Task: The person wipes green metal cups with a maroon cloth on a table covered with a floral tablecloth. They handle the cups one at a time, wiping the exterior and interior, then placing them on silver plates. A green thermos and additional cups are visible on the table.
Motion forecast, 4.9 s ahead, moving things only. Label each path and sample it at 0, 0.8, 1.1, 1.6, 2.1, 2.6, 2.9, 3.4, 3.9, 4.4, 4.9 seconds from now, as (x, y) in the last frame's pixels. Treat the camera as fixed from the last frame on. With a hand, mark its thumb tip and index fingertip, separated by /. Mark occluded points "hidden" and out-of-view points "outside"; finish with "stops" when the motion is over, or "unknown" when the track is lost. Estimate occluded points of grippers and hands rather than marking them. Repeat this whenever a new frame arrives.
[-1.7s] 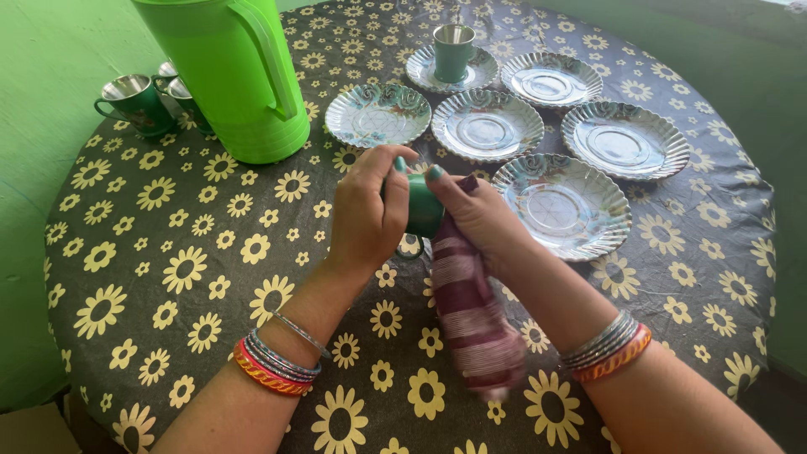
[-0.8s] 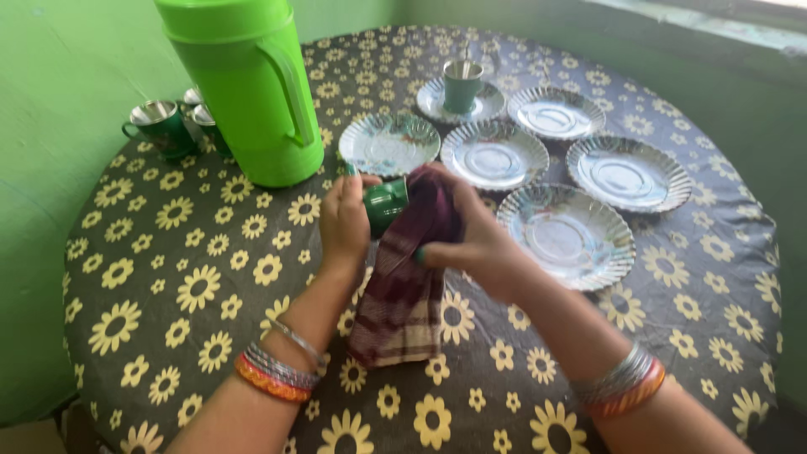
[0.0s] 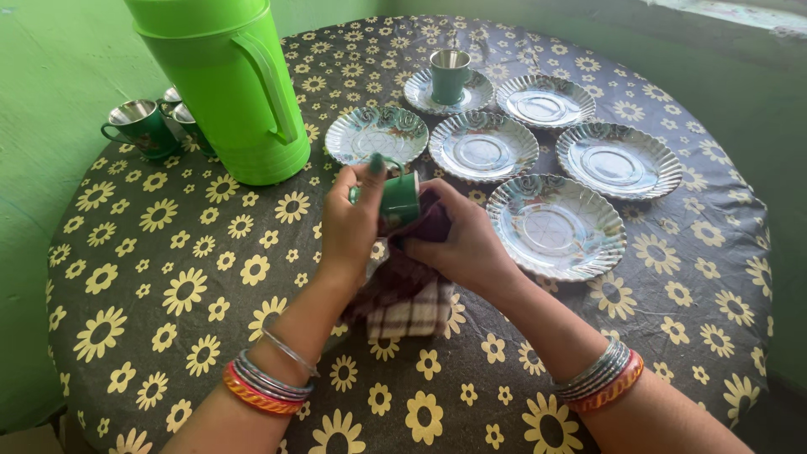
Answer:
green metal cup: (396, 199) (393, 215) (414, 210) (388, 214) (410, 210) (404, 206) (407, 205) (416, 193) (430, 194) (414, 196) (376, 195)
maroon checked cloth: (410, 271) (409, 286) (428, 284) (434, 283) (441, 286) (428, 286) (444, 281) (450, 270) (451, 267) (452, 276) (452, 267)
left hand: (377, 159)/(386, 178) (373, 172)/(387, 173) (424, 211)/(410, 174) (368, 171)/(385, 178) (424, 200)/(410, 173) (393, 178)/(387, 177) (390, 173)/(388, 156) (420, 194)/(407, 164) (442, 211)/(430, 166) (418, 191)/(400, 166) (337, 164)/(366, 187)
right hand: (406, 251)/(411, 204) (405, 262)/(410, 214) (433, 211)/(423, 201) (434, 250)/(419, 212) (440, 210)/(428, 209) (422, 241)/(421, 213) (437, 224)/(426, 202) (452, 195)/(440, 180) (461, 176)/(456, 176) (444, 197)/(438, 187) (445, 210)/(440, 168)

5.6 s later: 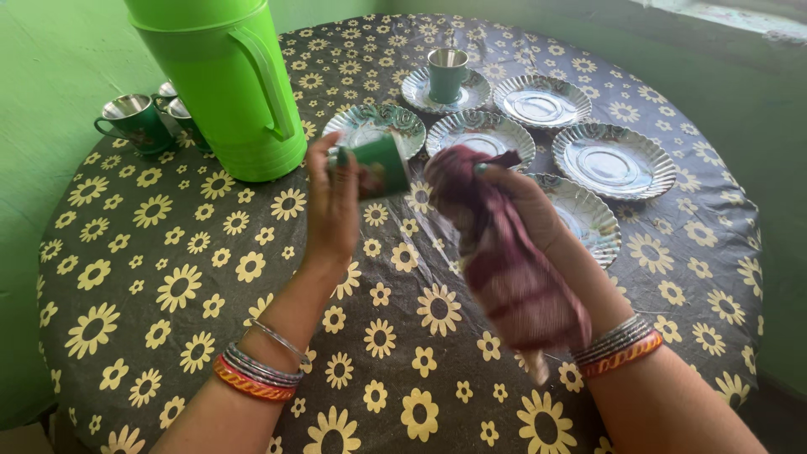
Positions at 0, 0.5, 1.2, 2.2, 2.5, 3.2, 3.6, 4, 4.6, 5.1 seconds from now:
green metal cup: (372, 169) (427, 190) (420, 198) (389, 205) (406, 219) (429, 188) (410, 188) (422, 196) (376, 171) (398, 168)
maroon checked cloth: (504, 259) (457, 260) (437, 263) (413, 277) (446, 269) (491, 259) (433, 250) (454, 247) (441, 242) (435, 259)
left hand: (343, 152)/(340, 134) (426, 203)/(404, 163) (410, 195)/(401, 211) (351, 171)/(377, 205) (363, 175)/(397, 213) (394, 179)/(398, 171) (431, 188)/(399, 170) (423, 197)/(425, 172) (372, 166)/(369, 163) (400, 171)/(371, 145)
right hand: (479, 176)/(458, 183) (468, 180)/(467, 171) (436, 218)/(447, 161) (422, 243)/(400, 208) (435, 202)/(428, 171) (490, 182)/(444, 191) (454, 187)/(453, 158) (473, 171)/(463, 157) (468, 189)/(479, 160) (449, 188)/(451, 170)

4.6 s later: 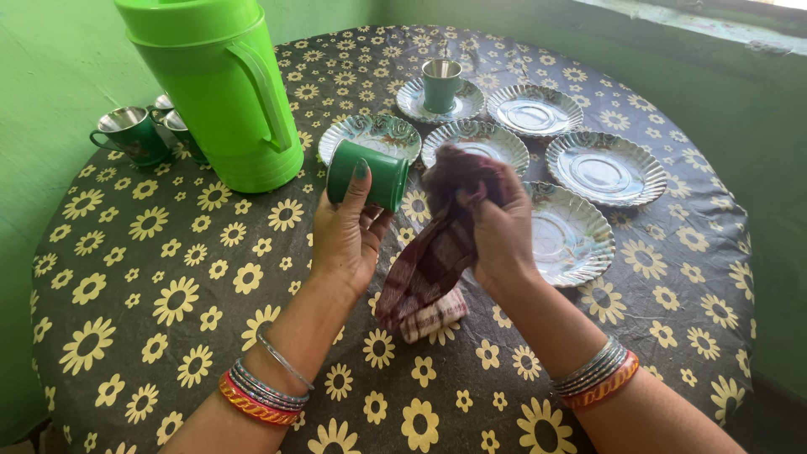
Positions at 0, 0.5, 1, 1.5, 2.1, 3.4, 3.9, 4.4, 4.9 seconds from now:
green metal cup: (368, 177) (391, 174) (396, 194) (412, 213) (396, 226) (391, 221) (391, 226) (348, 191) (374, 184)
maroon checked cloth: (435, 246) (427, 263) (452, 236) (431, 279) (430, 304) (425, 313) (425, 318) (435, 287) (425, 287)
left hand: (365, 172)/(361, 169) (393, 176)/(364, 151) (406, 225)/(380, 156) (408, 227)/(422, 178) (367, 181)/(372, 194) (383, 176)/(386, 188) (383, 187)/(382, 191) (308, 165)/(331, 177) (327, 174)/(352, 170)
right hand: (461, 193)/(470, 164) (441, 192)/(443, 174) (482, 175)/(489, 144) (423, 241)/(413, 220) (401, 252)/(409, 231) (399, 259)/(399, 223) (394, 262)/(396, 224) (428, 221)/(419, 186) (405, 207)/(399, 214)

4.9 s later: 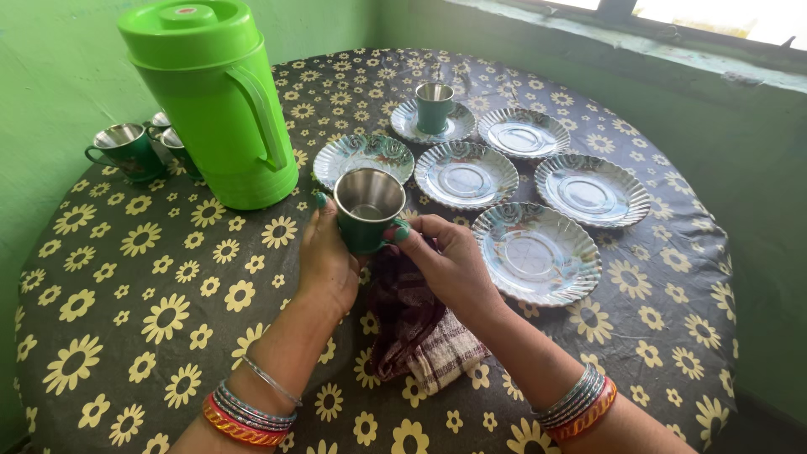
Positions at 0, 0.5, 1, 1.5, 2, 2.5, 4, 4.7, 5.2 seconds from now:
green metal cup: (368, 211) (394, 180) (452, 138) (475, 138) (471, 141) (529, 125) stops
green metal cup: (178, 150) (178, 150) (178, 150) (178, 150) (178, 150) (178, 150) (276, 191) (330, 220) (357, 219)
maroon checked cloth: (419, 322) (419, 322) (419, 322) (419, 322) (419, 322) (419, 322) (419, 322) (419, 322) (428, 290)
left hand: (322, 200)/(347, 196) (349, 157)/(381, 170) (433, 118)/(430, 124) (476, 132)/(457, 129) (478, 133)/(457, 134) (485, 162)/(470, 140) (275, 189)/(273, 192) (324, 172)/(323, 211) (335, 169)/(347, 206)
right hand: (397, 233)/(391, 240) (418, 202)/(403, 206) (477, 165)/(473, 166) (493, 157)/(496, 156) (494, 156)/(496, 151) (481, 161)/(476, 147) (290, 244)/(291, 191) (331, 221)/(335, 209) (406, 246)/(423, 203)

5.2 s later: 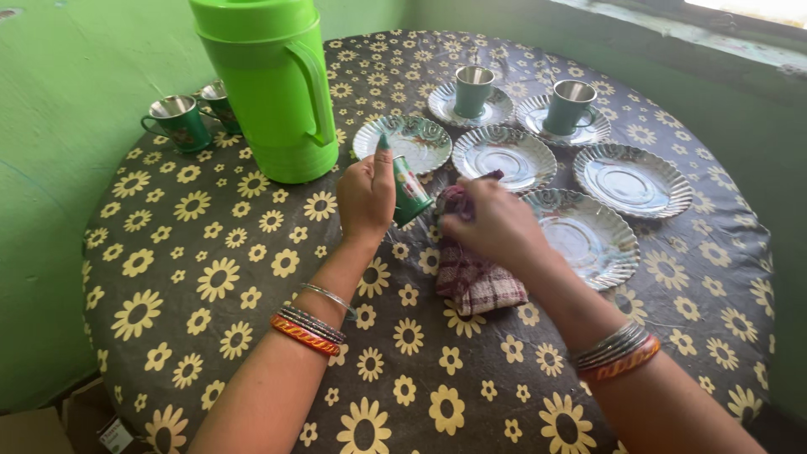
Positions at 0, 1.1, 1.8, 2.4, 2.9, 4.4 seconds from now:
green metal cup: (406, 192) (428, 212) (452, 208) (448, 201) (427, 208) (450, 201)
maroon checked cloth: (475, 259) (464, 235) (510, 242) (514, 248) (492, 238) (501, 222)
left hand: (385, 144)/(391, 182) (398, 158)/(401, 144) (396, 164)/(415, 139) (389, 158)/(402, 138) (394, 158)/(393, 140) (449, 179)/(432, 157)
right hand: (446, 224)/(463, 184) (439, 213)/(432, 193) (481, 173)/(461, 160) (469, 184)/(454, 168) (448, 198)/(445, 171) (484, 177)/(485, 151)

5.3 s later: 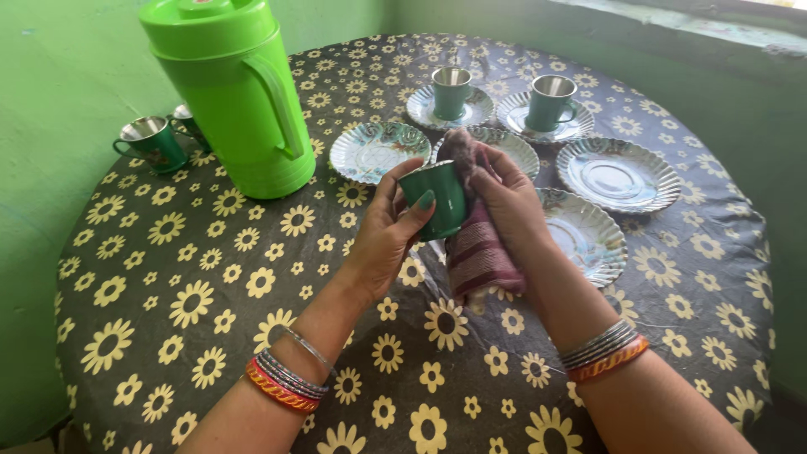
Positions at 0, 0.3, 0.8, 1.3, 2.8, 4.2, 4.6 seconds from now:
green metal cup: (435, 199) (426, 201) (415, 203) (418, 187) (430, 194) (423, 201) (417, 186)
maroon checked cloth: (479, 230) (462, 228) (451, 227) (469, 232) (470, 230) (459, 237) (464, 244)
left hand: (428, 201)/(421, 165) (433, 200)/(417, 159) (427, 198)/(410, 160) (409, 191)/(397, 156) (423, 196)/(401, 153) (427, 195)/(400, 160) (402, 184)/(389, 152)
right hand: (467, 169)/(462, 144) (457, 174)/(454, 142) (437, 178)/(447, 143) (456, 169)/(453, 152) (465, 161)/(458, 153) (455, 172)/(461, 160) (453, 181)/(444, 182)

